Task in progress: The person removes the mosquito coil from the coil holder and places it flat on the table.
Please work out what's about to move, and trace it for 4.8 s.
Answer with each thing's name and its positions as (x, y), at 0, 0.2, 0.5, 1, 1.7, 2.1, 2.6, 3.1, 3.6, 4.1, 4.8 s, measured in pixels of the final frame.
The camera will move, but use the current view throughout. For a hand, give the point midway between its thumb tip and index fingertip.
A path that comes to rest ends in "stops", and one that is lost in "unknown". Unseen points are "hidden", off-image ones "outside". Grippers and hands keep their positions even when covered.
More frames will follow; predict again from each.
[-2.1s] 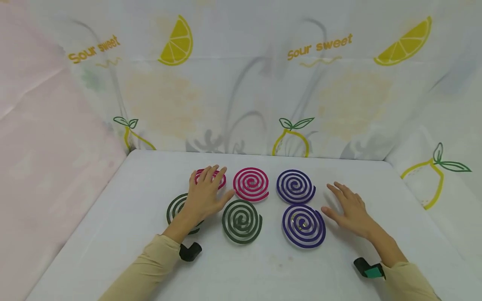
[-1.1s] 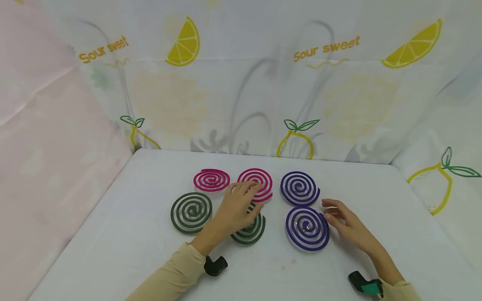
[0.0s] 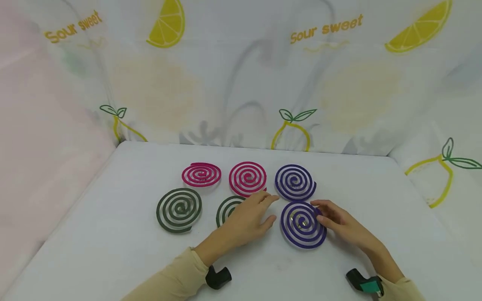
purple mosquito coil: (304, 224) (304, 224) (304, 224) (303, 225) (302, 224) (303, 223) (307, 217) (309, 208) (314, 198) (318, 193) (326, 189)
left hand: (274, 210) (278, 215) (280, 221) (281, 225) (280, 221) (280, 219) (284, 212) (287, 206) (293, 194) (295, 189) (305, 184)
right hand: (312, 213) (316, 213) (319, 213) (318, 216) (318, 216) (318, 215) (322, 209) (326, 201) (331, 190) (334, 185) (341, 181)

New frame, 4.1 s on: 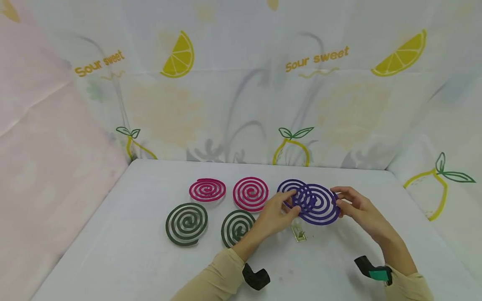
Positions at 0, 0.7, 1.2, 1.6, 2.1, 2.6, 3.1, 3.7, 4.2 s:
purple mosquito coil: (317, 205) (325, 201) (328, 201) (332, 200) (340, 201) (342, 204) (346, 211) (346, 215) (343, 218)
left hand: (295, 201) (304, 196) (304, 195) (311, 196) (319, 199) (322, 204) (328, 210) (327, 223) (322, 227)
right hand: (331, 197) (338, 193) (341, 193) (347, 194) (353, 194) (355, 195) (356, 200) (356, 205) (353, 209)

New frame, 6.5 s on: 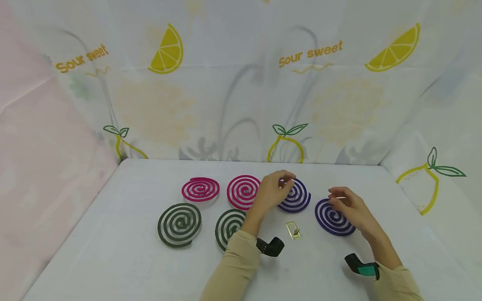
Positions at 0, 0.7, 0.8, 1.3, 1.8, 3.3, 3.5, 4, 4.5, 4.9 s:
purple mosquito coil: (291, 195) (291, 195) (291, 195) (290, 196) (290, 195) (296, 193) (297, 193) (305, 193) (311, 195) (314, 197)
left hand: (290, 181) (277, 179) (278, 179) (278, 184) (277, 184) (277, 181) (278, 180) (285, 181) (290, 185) (292, 189)
right hand: (328, 195) (311, 193) (309, 193) (304, 196) (304, 195) (309, 192) (311, 192) (321, 190) (328, 191) (331, 192)

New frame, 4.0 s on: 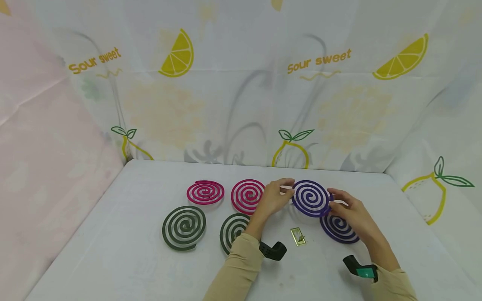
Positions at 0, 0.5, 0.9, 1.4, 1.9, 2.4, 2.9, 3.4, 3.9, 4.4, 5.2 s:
purple mosquito coil: (311, 198) (317, 201) (320, 202) (324, 204) (326, 207) (329, 210) (335, 215) (338, 218) (339, 221) stops
left hand: (291, 186) (296, 189) (298, 194) (300, 197) (303, 200) (305, 205) (310, 210) (313, 214) (315, 217) stops
right hand: (327, 196) (334, 197) (337, 198) (340, 199) (343, 199) (344, 201) (347, 203) (349, 207) (349, 209) stops

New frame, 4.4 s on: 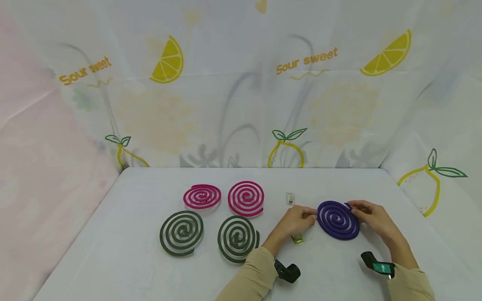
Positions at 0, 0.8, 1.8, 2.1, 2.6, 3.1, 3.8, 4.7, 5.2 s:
left hand: (314, 216) (313, 217) (314, 217) (313, 214) (312, 208) (311, 207) (299, 209) (277, 206) (256, 213)
right hand: (347, 207) (348, 208) (352, 204) (351, 202) (348, 200) (341, 199) (325, 202) (308, 209) (300, 211)

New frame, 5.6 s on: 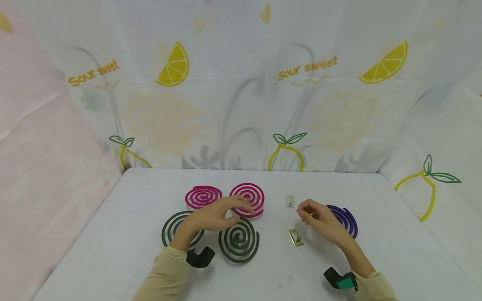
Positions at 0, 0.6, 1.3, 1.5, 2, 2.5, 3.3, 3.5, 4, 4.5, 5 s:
dark green mosquito coil: (239, 240) (239, 240) (239, 240) (239, 240) (239, 239) (239, 237) (249, 228) (251, 223) (258, 216) (261, 210) (267, 212)
left hand: (241, 217) (226, 223) (222, 229) (222, 230) (221, 231) (222, 227) (230, 219) (232, 215) (239, 210) (242, 205) (249, 204)
right hand: (295, 214) (276, 224) (257, 235) (256, 239) (254, 240) (253, 239) (263, 227) (266, 223) (272, 215) (279, 209) (282, 208)

